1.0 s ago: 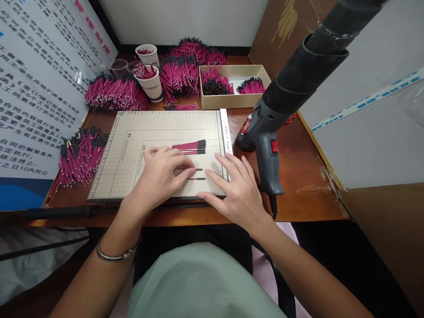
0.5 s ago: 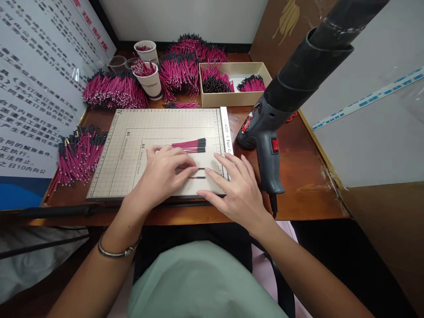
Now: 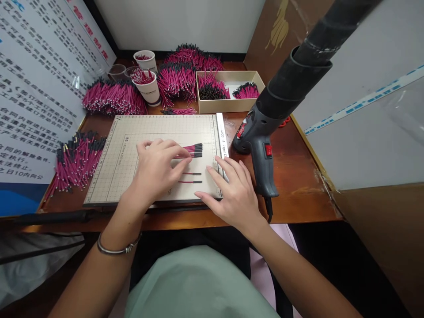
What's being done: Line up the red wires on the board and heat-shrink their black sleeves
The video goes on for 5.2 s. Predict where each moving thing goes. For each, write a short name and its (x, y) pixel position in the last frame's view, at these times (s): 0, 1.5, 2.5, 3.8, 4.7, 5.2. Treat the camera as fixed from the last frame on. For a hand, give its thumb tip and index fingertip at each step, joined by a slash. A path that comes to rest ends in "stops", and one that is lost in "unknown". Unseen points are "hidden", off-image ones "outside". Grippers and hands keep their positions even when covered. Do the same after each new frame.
red wire with black sleeve: (186, 174) (186, 174) (186, 174) (186, 174) (195, 174) (196, 175)
left hand: (189, 158)/(188, 162) (192, 166)/(191, 172) (192, 154)/(191, 160) (193, 160)/(191, 166) (193, 171)/(191, 175) (195, 171)/(192, 177)
right hand: (195, 190)/(207, 168) (196, 190)/(203, 170) (192, 184)/(204, 157) (194, 189)/(201, 164) (196, 195)/(203, 177) (197, 195)/(205, 178)

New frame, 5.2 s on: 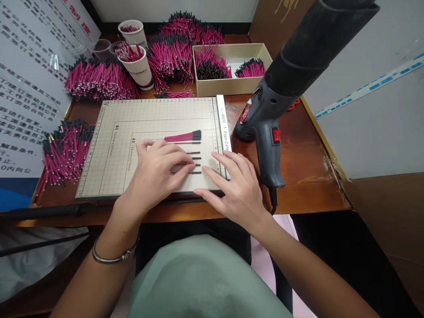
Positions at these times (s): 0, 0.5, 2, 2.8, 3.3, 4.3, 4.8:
red wire with black sleeve: (193, 165) (193, 164) (191, 165) (194, 165) (194, 165) (182, 164) (182, 164)

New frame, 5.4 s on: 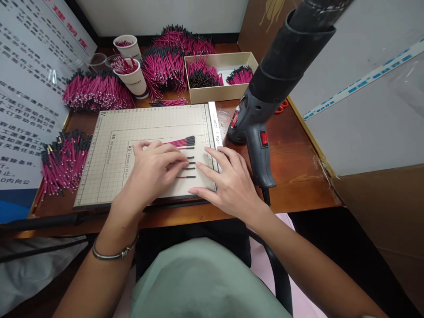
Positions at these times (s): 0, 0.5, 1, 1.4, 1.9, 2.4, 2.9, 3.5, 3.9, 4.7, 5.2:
red wire with black sleeve: (188, 163) (187, 163) (178, 163) stops
red wire with black sleeve: hidden hidden hidden (178, 147) (178, 147) (188, 147) (187, 151) (188, 151) (187, 150) (181, 150) (181, 150)
left hand: (185, 158)/(186, 165) (184, 159)/(184, 165) (183, 151)/(182, 156) (191, 92)/(182, 103) (186, 129)/(179, 139) (188, 144)/(184, 150) (189, 149)/(182, 155) (190, 150)/(182, 156) (189, 150)/(181, 156) (187, 137)/(184, 143) (187, 141)/(183, 146)
right hand: (189, 190)/(197, 165) (190, 188)/(198, 163) (190, 180)/(197, 156) (194, 143)/(194, 133) (205, 172)/(199, 145) (207, 176)/(201, 153) (207, 178)/(198, 151) (204, 180)/(200, 152) (203, 173)/(201, 146) (201, 167)/(201, 141) (201, 168)/(199, 143)

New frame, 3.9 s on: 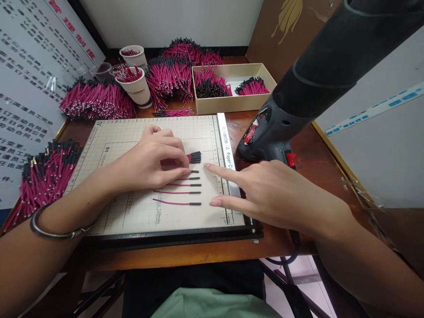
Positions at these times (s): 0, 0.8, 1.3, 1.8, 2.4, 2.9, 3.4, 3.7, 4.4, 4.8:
red wire with black sleeve: (189, 171) (179, 171) stops
red wire with black sleeve: hidden hidden (190, 161) (191, 164) (192, 164) (181, 165) stops
left hand: (192, 171)/(182, 175) (190, 154)/(187, 160) (190, 158)/(186, 163) (191, 162)/(187, 165) (192, 162)/(187, 166) (193, 163)/(186, 165) (192, 154)/(186, 158) stops
right hand: (209, 201)/(207, 164) (207, 191)/(207, 158) (207, 194)/(205, 160) (207, 198)/(204, 162) (207, 198)/(204, 163) (205, 187)/(205, 154) (204, 185)/(205, 152) (205, 187)/(205, 153) stops

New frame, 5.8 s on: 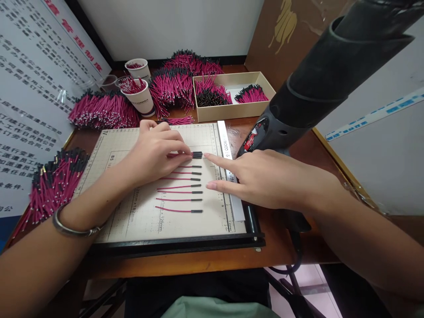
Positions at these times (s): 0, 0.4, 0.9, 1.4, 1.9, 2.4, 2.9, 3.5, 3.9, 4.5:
right hand: (205, 183)/(205, 154) (208, 187)/(205, 157) (208, 190)/(205, 160) (208, 188)/(206, 161) (208, 191)/(205, 160) (207, 186)/(207, 153) (208, 191)/(204, 162) (208, 191)/(205, 162) (207, 191)/(204, 162) (205, 182)/(206, 154)

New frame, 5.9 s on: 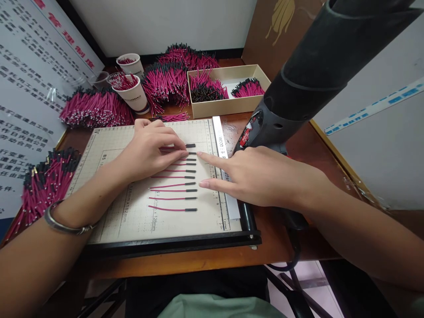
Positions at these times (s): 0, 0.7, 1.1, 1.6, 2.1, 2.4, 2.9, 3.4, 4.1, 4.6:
red wire with black sleeve: (187, 153) (187, 153) (187, 153) (188, 153) (188, 153) (188, 153) (188, 154) (178, 152) stops
red wire with black sleeve: hidden hidden hidden hidden hidden hidden hidden (175, 147) (187, 146) (187, 148)
left hand: (188, 151)/(183, 156) (188, 151)/(183, 156) (188, 150)/(182, 155) (190, 148)/(185, 156) (190, 150)/(185, 156) (189, 150)/(184, 156) (189, 151)/(184, 157) (186, 77)/(173, 97) (188, 139)/(183, 145) (187, 145)/(183, 151)

